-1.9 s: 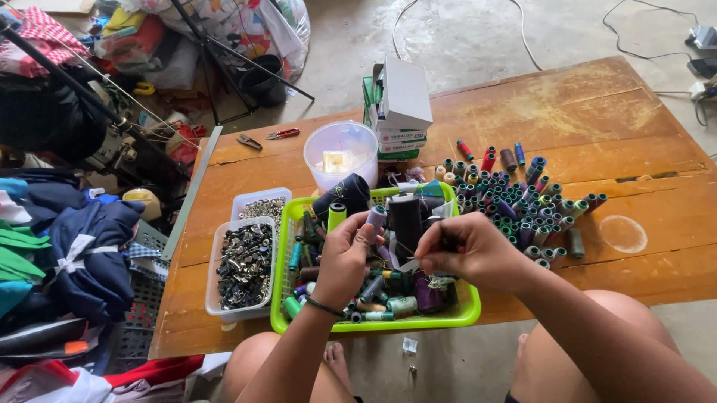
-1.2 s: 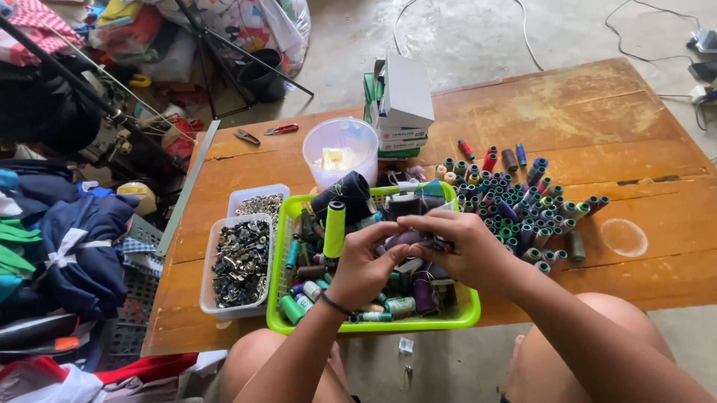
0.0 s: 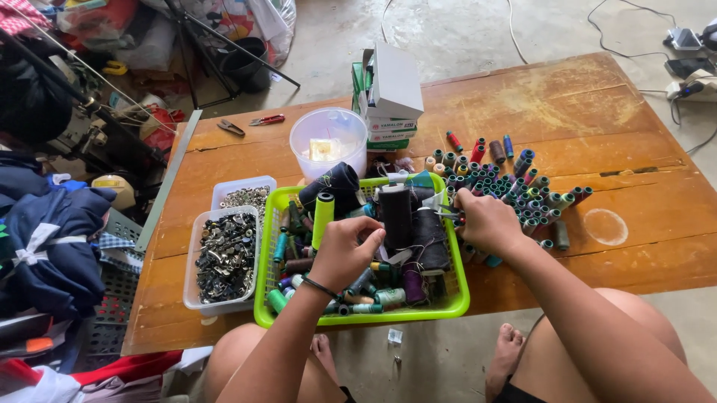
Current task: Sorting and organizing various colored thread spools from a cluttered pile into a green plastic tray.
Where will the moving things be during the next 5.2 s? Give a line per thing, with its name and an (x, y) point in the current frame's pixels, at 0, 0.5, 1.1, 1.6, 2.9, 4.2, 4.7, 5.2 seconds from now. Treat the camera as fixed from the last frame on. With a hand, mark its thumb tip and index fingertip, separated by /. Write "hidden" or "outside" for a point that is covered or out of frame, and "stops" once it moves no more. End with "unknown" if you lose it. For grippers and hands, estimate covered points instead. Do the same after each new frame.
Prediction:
thread snips: (450, 212) (457, 212) (460, 212) (434, 250) (491, 195) (492, 202) (447, 230) (488, 202)
gray-blue thread spool: hidden hidden hidden (411, 255) (446, 188) (442, 199) (407, 236) (439, 198)
left hand: (385, 231)/(386, 227) (376, 269)/(378, 268) (382, 276)/(381, 263) (412, 256)/(410, 233) (381, 237)/(378, 203) (398, 272)/(403, 238) (409, 243)/(414, 249) (420, 270)/(410, 255)
right hand: (457, 234)/(459, 210) (464, 234)/(466, 208) (454, 218)/(456, 208) (408, 263)/(401, 247) (453, 207)/(459, 188) (454, 213)/(454, 190) (419, 246)/(418, 227) (451, 209)/(452, 189)

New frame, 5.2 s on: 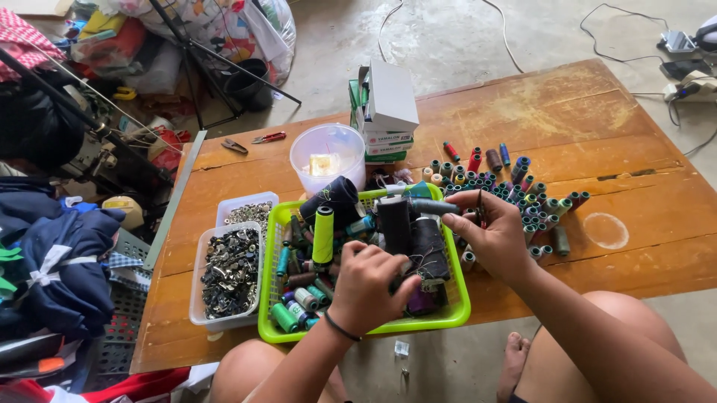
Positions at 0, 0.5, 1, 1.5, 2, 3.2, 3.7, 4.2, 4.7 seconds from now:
thread snips: (482, 209) (451, 223) (437, 245) (417, 255) (447, 223) (457, 227) (462, 231) (463, 228) (466, 220)
gray-blue thread spool: (434, 207) (414, 242) (400, 235) (406, 239) (411, 248) hidden hidden hidden hidden
left hand: (418, 279)/(408, 263) (397, 253)/(397, 239) (381, 245)/(382, 235) (387, 248)/(390, 239) (396, 254)/(401, 247) (380, 251)/(382, 242) (372, 272)/(369, 266) (368, 282)/(370, 284) (369, 295)/(364, 290)
right hand: (446, 217)/(446, 197) (422, 242)/(417, 227) (429, 252)/(423, 240) (414, 259)/(407, 261) (420, 237)/(414, 231) (460, 245)/(459, 231) (460, 247)/(463, 232) (463, 246)/(464, 229) (464, 230)/(470, 219)

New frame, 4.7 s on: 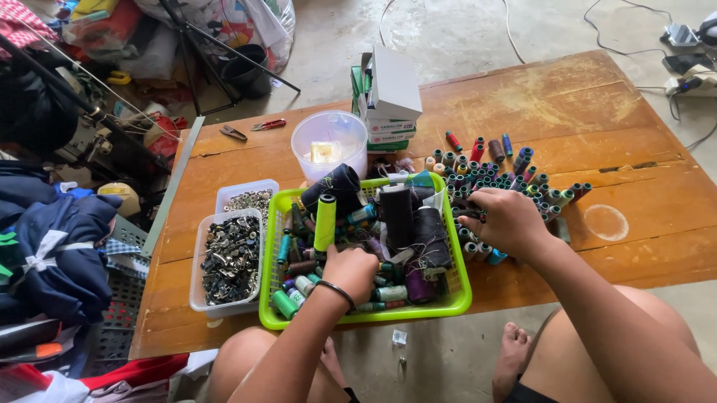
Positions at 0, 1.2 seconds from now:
thread snips: (468, 210) (455, 223)
left hand: (369, 285)/(365, 280) (402, 242)/(404, 244)
right hand: (466, 221)/(472, 210) (431, 230)/(425, 228)

